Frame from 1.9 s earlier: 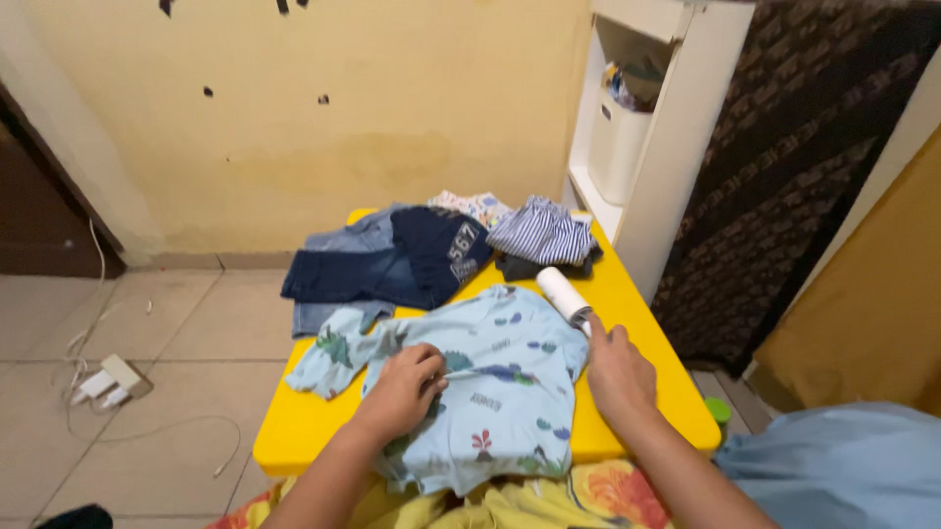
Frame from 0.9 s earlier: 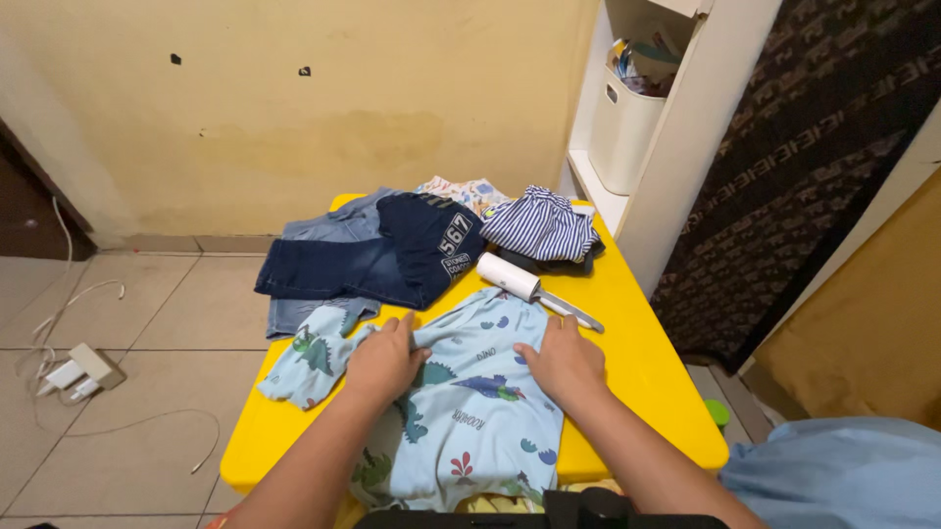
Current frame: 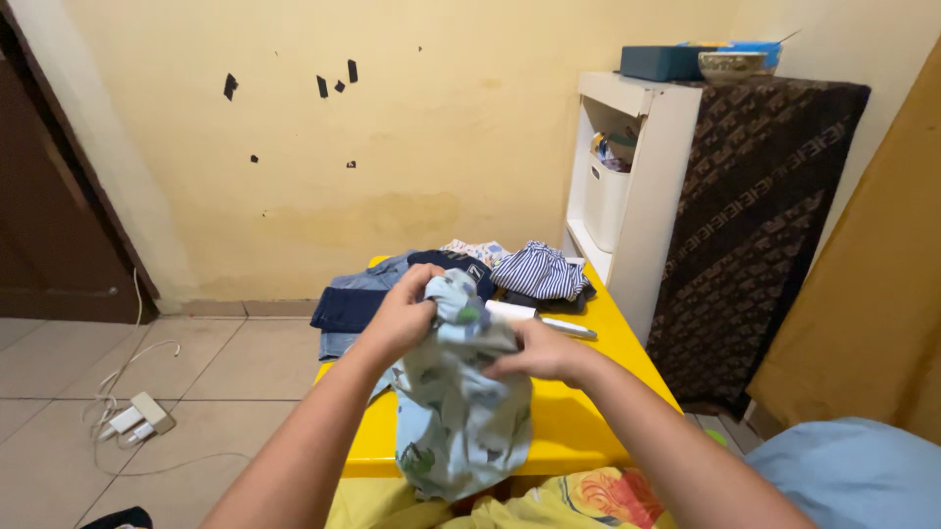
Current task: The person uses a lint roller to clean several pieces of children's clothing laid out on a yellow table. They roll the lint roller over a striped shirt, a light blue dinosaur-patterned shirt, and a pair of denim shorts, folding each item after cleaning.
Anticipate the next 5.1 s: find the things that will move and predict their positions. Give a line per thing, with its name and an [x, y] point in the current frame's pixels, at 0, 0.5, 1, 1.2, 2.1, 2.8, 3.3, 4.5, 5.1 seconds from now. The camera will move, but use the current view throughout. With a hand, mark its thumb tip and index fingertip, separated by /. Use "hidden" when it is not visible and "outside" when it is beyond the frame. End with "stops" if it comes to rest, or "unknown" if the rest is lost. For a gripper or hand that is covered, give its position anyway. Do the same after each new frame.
light blue dinosaur-patterned shirt: [459, 382] [489, 396] [486, 371] [464, 297] [472, 356] [464, 374] [466, 372] [459, 370] [453, 355]
white lint roller: [529, 317] [529, 317] [529, 317] [529, 317] [529, 317] [529, 317] [529, 317] [522, 318] [492, 296]
left hand: [437, 304]/[451, 285] [385, 302]/[391, 288] [350, 278]/[354, 269] [352, 246]/[357, 205] [435, 420]/[418, 401] [378, 331]/[377, 327] [384, 358]/[382, 355] [383, 350]/[380, 344] [398, 298]/[399, 298]
right hand: [492, 369]/[482, 336] [539, 345]/[535, 325] [573, 326]/[573, 310] [602, 272]/[596, 246] [566, 386]/[564, 379] [559, 349]/[556, 351] [556, 355]/[551, 349] [544, 337]/[548, 322] [493, 277]/[500, 272]

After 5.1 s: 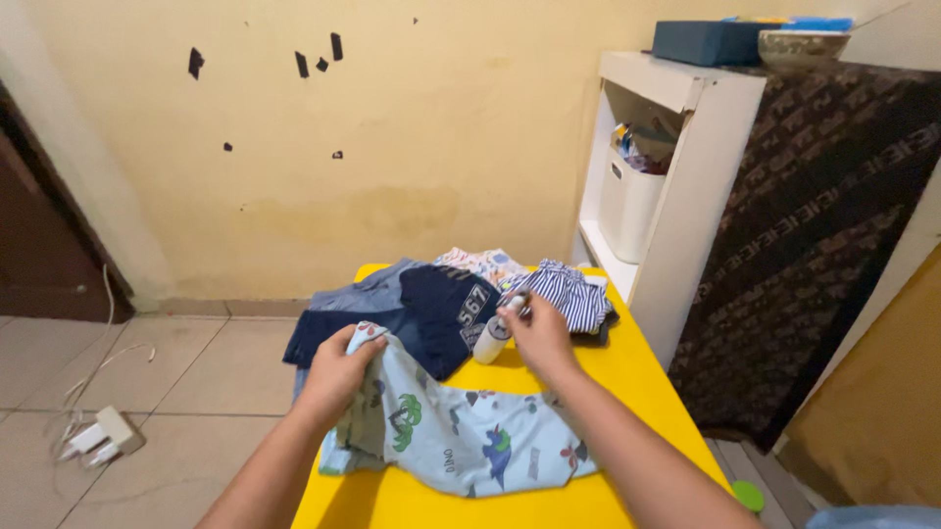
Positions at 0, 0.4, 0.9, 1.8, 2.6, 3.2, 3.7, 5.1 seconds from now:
light blue dinosaur-patterned shirt: [448, 431] [436, 418] [442, 421] [437, 423] [443, 423] [452, 397] [463, 436] [477, 399]
white lint roller: [498, 331] [484, 310] [488, 308] [480, 317] stops
left hand: [382, 341]/[383, 337] [385, 316]/[384, 312] [392, 319]/[392, 316] [385, 329]/[386, 324] [345, 406]/[338, 394] [318, 360]/[332, 357] [330, 408]/[328, 365] [339, 312]/[346, 304]
right hand: [501, 312]/[509, 304] [480, 317]/[490, 311] [476, 317]/[494, 313] [488, 330]/[506, 301] [516, 420]/[523, 400] [584, 361]/[565, 369] [615, 404]/[597, 389] [612, 308]/[604, 287]

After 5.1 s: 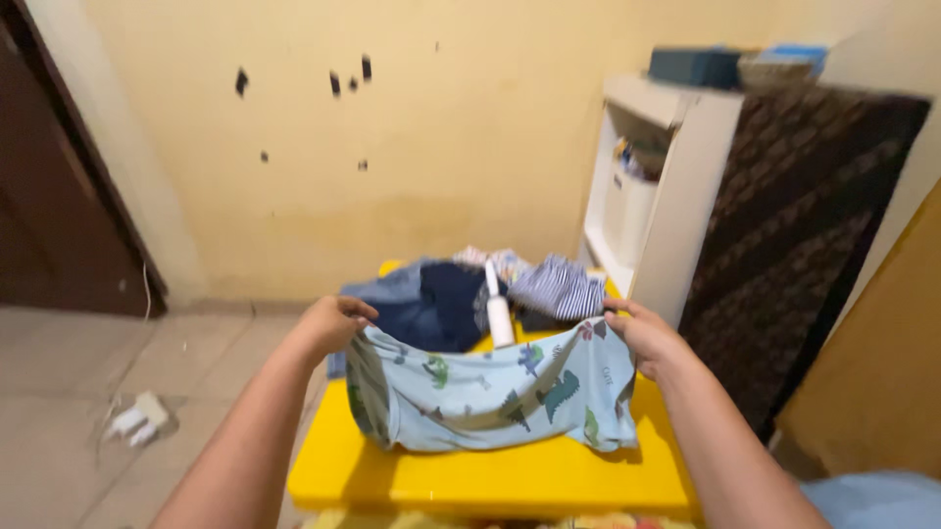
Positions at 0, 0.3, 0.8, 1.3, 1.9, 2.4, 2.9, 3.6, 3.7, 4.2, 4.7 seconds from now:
light blue dinosaur-patterned shirt: [488, 394] [472, 323] [485, 377] [476, 383] [474, 403] [475, 403] [472, 402] [483, 410] [480, 408] [486, 408] [493, 406]
left hand: [372, 316]/[377, 310] [351, 254]/[361, 248] [384, 346]/[388, 342] [389, 362]/[390, 351] [378, 419]/[369, 406] [371, 429]/[365, 416] [367, 420]/[358, 404] [369, 413]/[368, 394] [370, 422]/[369, 403] [382, 418]/[381, 402] [380, 422]/[394, 395]
right hand: [605, 316]/[599, 300] [647, 280]/[642, 265] [624, 372]/[611, 355] [611, 398]/[599, 390] [599, 426]/[616, 422] [587, 415]/[611, 409] [599, 409]/[613, 400] [629, 411]/[640, 394] [632, 432]/[644, 416] [593, 423]/[587, 413] [434, 422]/[408, 382]

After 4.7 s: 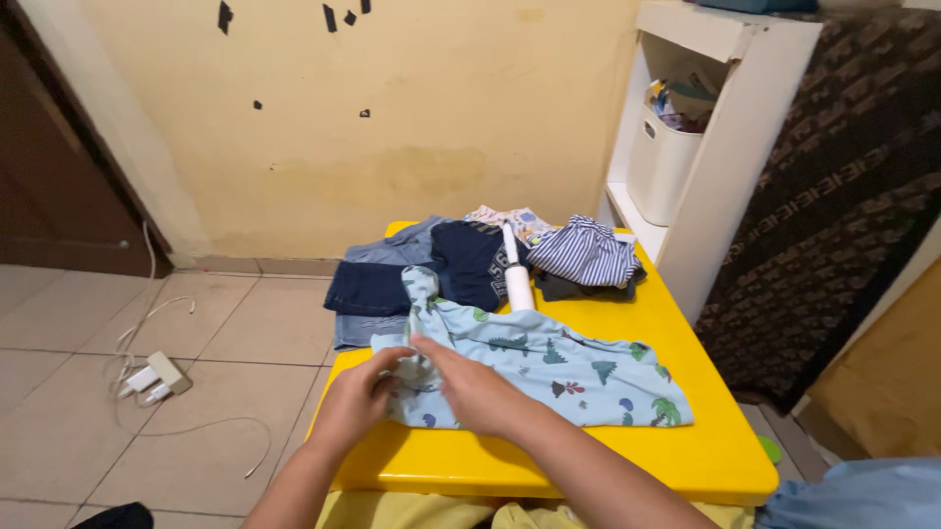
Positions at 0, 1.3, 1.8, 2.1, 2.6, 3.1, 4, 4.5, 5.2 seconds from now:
left hand: [389, 382]/[404, 354] [396, 391]/[403, 377] [398, 401]/[413, 386] [397, 393]/[413, 384] [449, 400]/[457, 391] [478, 411]/[487, 379] [480, 411]/[488, 379] [477, 412]/[487, 378] [538, 366]/[527, 377]
right hand: [449, 385]/[419, 342] [605, 377]/[597, 359] [569, 390]/[567, 358] [605, 387]/[601, 380] [605, 396]/[612, 383] [615, 371]/[611, 377] [598, 367]/[598, 374] [609, 385]/[609, 377] [568, 376]/[574, 369]

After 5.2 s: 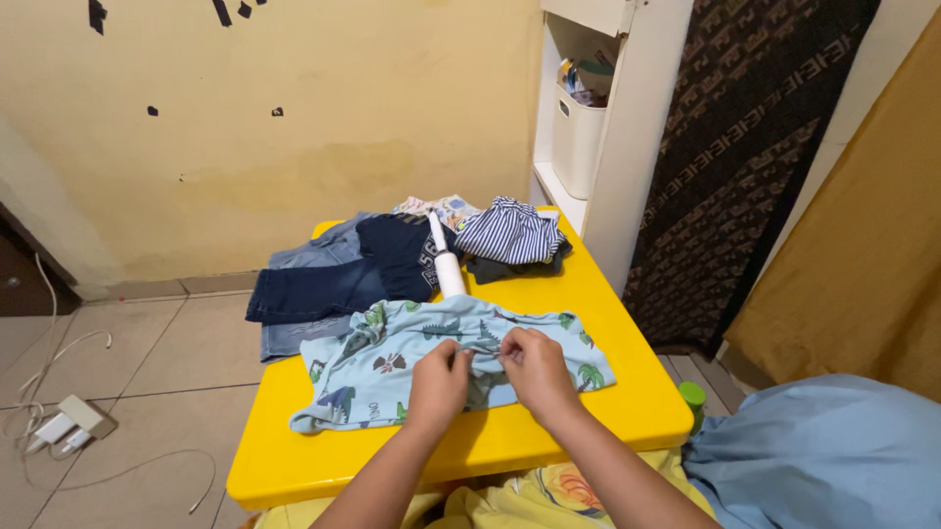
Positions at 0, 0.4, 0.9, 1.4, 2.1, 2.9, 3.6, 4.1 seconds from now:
left hand: [472, 348]/[463, 361] [468, 338]/[461, 345] [448, 388]/[451, 365] [450, 398]/[459, 368] [449, 397]/[455, 368] [390, 404]/[379, 366] [344, 400]/[348, 383] [329, 393]/[341, 390]
right hand: [501, 355]/[505, 346] [470, 372]/[469, 346] [535, 372]/[537, 337] [524, 354]/[542, 348] [546, 329]/[559, 323] [556, 340]/[570, 337] [571, 352]/[582, 332] [570, 336]/[580, 317]

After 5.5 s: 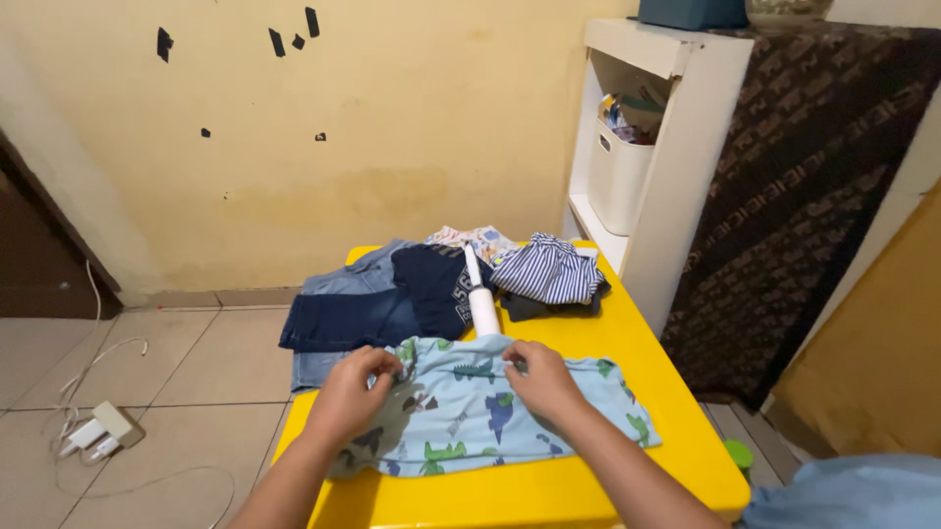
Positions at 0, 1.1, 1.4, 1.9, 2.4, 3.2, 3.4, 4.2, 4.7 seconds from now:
white lint roller: [481, 297] [504, 282] [521, 321] [545, 348] [544, 426] [571, 393] [576, 399] [535, 415] [532, 400]
left hand: [387, 374]/[394, 366] [391, 372]/[396, 355] [392, 384]/[398, 365] [416, 412]/[422, 393] [458, 433]/[464, 401] [459, 434]/[463, 402] [458, 433]/[463, 401] [458, 457]/[460, 412] [459, 457]/[464, 415]
right hand: [508, 368]/[509, 357] [507, 314]/[526, 292] [536, 339]/[559, 316] [546, 350]/[552, 313] [555, 451]/[526, 398] [581, 439]/[590, 401] [591, 425]/[599, 420] [560, 457]/[563, 424] [562, 447]/[562, 415]

